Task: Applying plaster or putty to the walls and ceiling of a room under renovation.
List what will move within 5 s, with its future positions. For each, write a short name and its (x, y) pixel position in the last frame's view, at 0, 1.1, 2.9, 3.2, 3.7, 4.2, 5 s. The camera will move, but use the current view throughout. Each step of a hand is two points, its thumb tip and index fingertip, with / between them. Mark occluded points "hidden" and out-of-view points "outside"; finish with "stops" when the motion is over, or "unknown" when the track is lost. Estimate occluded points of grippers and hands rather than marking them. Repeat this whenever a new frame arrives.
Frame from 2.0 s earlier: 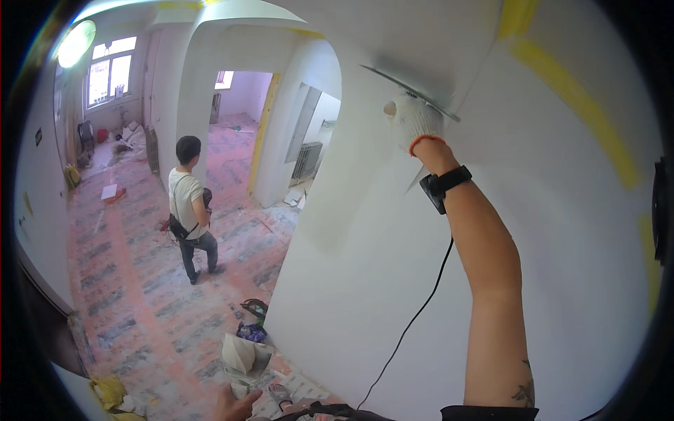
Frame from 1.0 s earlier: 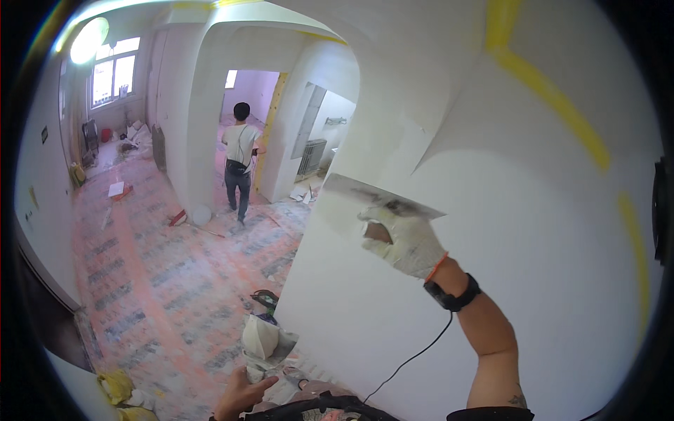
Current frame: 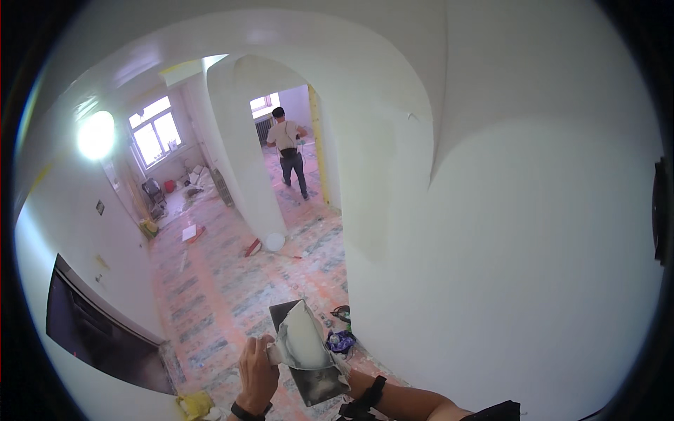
rectangular steel plastering trowel: (309, 355) (380, 323) (415, 161) (409, 219) (417, 184) (415, 89) (413, 232)
wide putty knife: (300, 342) (338, 341) (331, 328) (312, 345) (300, 350) (311, 335) (297, 363)
left hand: (272, 357)/(271, 343) (339, 379)/(331, 372) (341, 353)/(336, 358) (326, 369)/(321, 373) (317, 375)/(311, 379) (327, 365)/(321, 369) (319, 382)/(312, 396)
right hand: (326, 348)/(314, 348) (376, 311)/(377, 305) (408, 158)/(416, 157) (404, 228)/(410, 225) (408, 182)/(416, 179) (393, 83)/(412, 86) (403, 231)/(405, 228)

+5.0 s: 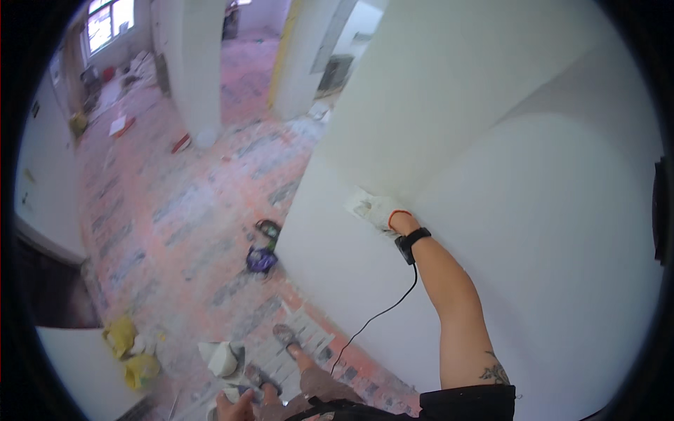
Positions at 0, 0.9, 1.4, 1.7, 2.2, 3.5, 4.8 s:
rectangular steel plastering trowel: (372, 209) (462, 102) (379, 202) (350, 235) (312, 274) (323, 303) (496, 8)
wide putty knife: (223, 364) (229, 348) (227, 357) (229, 350) (283, 320) (279, 340) (246, 284)
left hand: (251, 388)/(246, 403) (254, 381)/(245, 400) (248, 390)/(243, 398) (254, 388)/(248, 392) (295, 381)/(275, 380) (286, 391)/(268, 373) (263, 335)/(255, 331)
right hand: (361, 205)/(363, 198) (455, 107)/(462, 111) (369, 204)/(373, 193) (358, 235)/(363, 231) (324, 285)/(306, 264) (324, 290)/(313, 277) outside

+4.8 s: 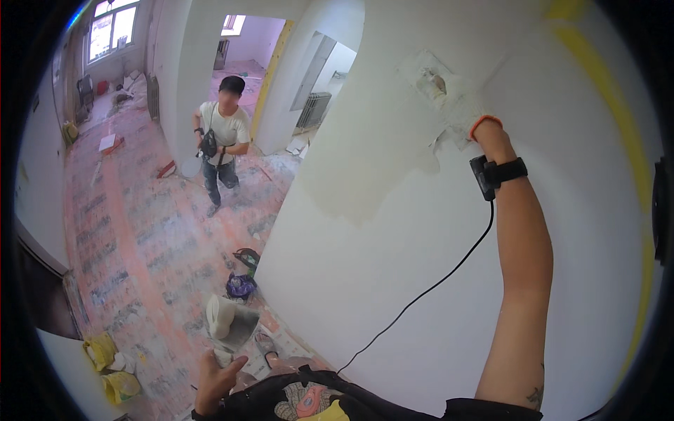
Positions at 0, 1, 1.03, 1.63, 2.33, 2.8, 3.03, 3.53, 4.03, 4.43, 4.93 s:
rectangular steel plastering trowel: (442, 97) (337, 179) (334, 184) (384, 143) (413, 87) (345, 162) (342, 188) (454, 109) (455, 119) (424, 143) (396, 173)
wide putty knife: (231, 326) (236, 319) (233, 322) (239, 296) (254, 272) (247, 280) (247, 286) (270, 248) (255, 280) (247, 289) (244, 290)
left hand: (243, 362)/(237, 358) (254, 347)/(245, 351) (251, 349)/(243, 353) (250, 330)/(242, 335) (268, 303)/(262, 306) (263, 310)/(252, 313) (263, 317)/(251, 322) (272, 284)/(264, 285) (263, 318)/(252, 319) (253, 327)/(246, 329) (256, 328)/(248, 327)
right hand: (424, 83)/(431, 75) (330, 184)/(336, 180) (327, 188)/(333, 184) (372, 143)/(380, 135) (400, 75)/(408, 78) (337, 165)/(342, 166) (334, 187)/(340, 189) (463, 109)/(461, 120) (454, 99)/(455, 109) (422, 126)/(420, 137) (388, 166)/(387, 179)

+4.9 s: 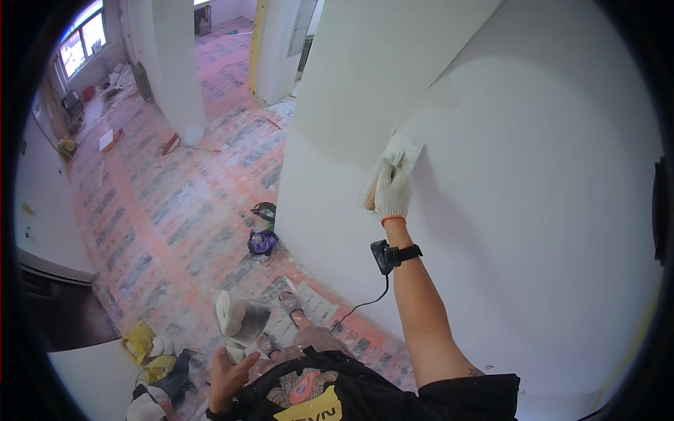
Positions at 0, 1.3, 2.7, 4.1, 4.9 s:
rectangular steel plastering trowel: (394, 166) (381, 213) (414, 96) (394, 196) (396, 181)
wide putty knife: (241, 321) (242, 296) (230, 316) (223, 326) (211, 342)
left hand: (256, 357)/(250, 352) (252, 339)/(243, 335) (246, 350)/(241, 356) (241, 358)/(233, 363) (230, 372)/(222, 378)
right hand: (383, 161)/(384, 171) (386, 205)/(384, 211) (400, 95)/(407, 73) (394, 193)/(391, 201) (382, 179)/(399, 168)

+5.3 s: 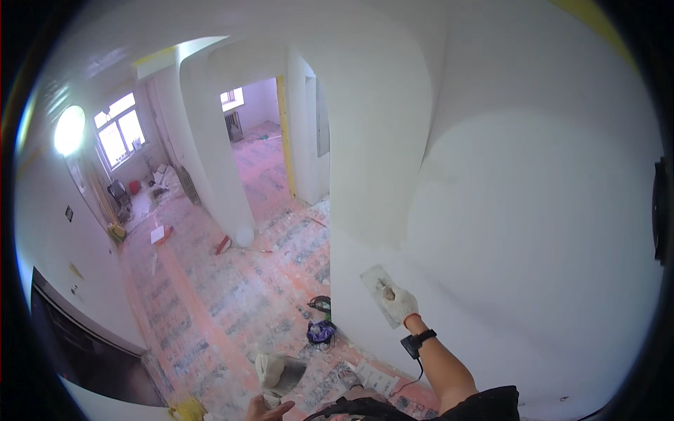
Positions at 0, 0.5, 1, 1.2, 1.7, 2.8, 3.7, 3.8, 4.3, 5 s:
rectangular steel plastering trowel: (385, 295) (341, 322) (319, 326) (332, 330) (352, 209) (437, 101) (437, 240) (430, 262) (418, 256) (441, 200)
wide putty knife: (278, 376) (320, 335) (304, 302) (296, 317) (285, 324) (302, 324) (352, 353) (354, 353) (355, 350) (385, 313)
left hand: (286, 401)/(277, 413) (322, 374)/(308, 373) (263, 321)/(261, 312) (261, 337)/(262, 320) (312, 349)/(300, 359) (326, 356)/(318, 372) (369, 370)/(364, 384) (373, 370)/(368, 384) (373, 368)/(370, 384) (400, 330)/(396, 344)
right hand: (382, 291)/(389, 288) (357, 320)/(343, 308) (328, 308)/(310, 307) (350, 308)/(330, 308) (357, 195)/(334, 195) (450, 100)/(449, 105) (447, 222)/(448, 212) (438, 241)/(438, 230) (413, 249)/(414, 259) (435, 217)/(437, 208)

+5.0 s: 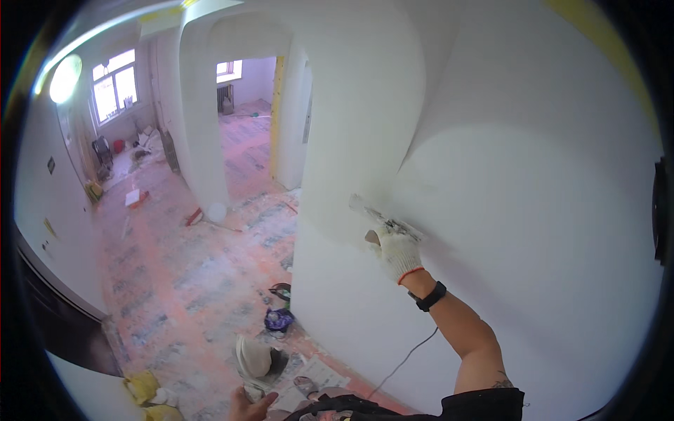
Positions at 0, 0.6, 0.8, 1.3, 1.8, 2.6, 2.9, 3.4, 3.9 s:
rectangular steel plastering trowel: (388, 221) (415, 189) (417, 184) (443, 133) (436, 41) (290, 321) (296, 356) (281, 352) (257, 294)
wide putty knife: (259, 361) (249, 370) (248, 369) (254, 365) (256, 362) (250, 371) (247, 337) (256, 336) (217, 378)
left hand: (271, 388)/(263, 402) (260, 402)/(253, 401) (261, 402)/(254, 401) (261, 393)/(250, 407) (262, 396)/(256, 394) (251, 412)/(239, 409) (258, 385)/(243, 377) (225, 349)/(229, 332) (251, 409)/(243, 417)
right hand: (373, 244)/(379, 232) (392, 209)/(401, 198) (396, 207)/(403, 193) (422, 160)/(428, 144) (414, 98)/(418, 68) (306, 311)/(301, 293) (296, 337)/(286, 330) (286, 349)/(278, 345) (219, 356)/(208, 351)

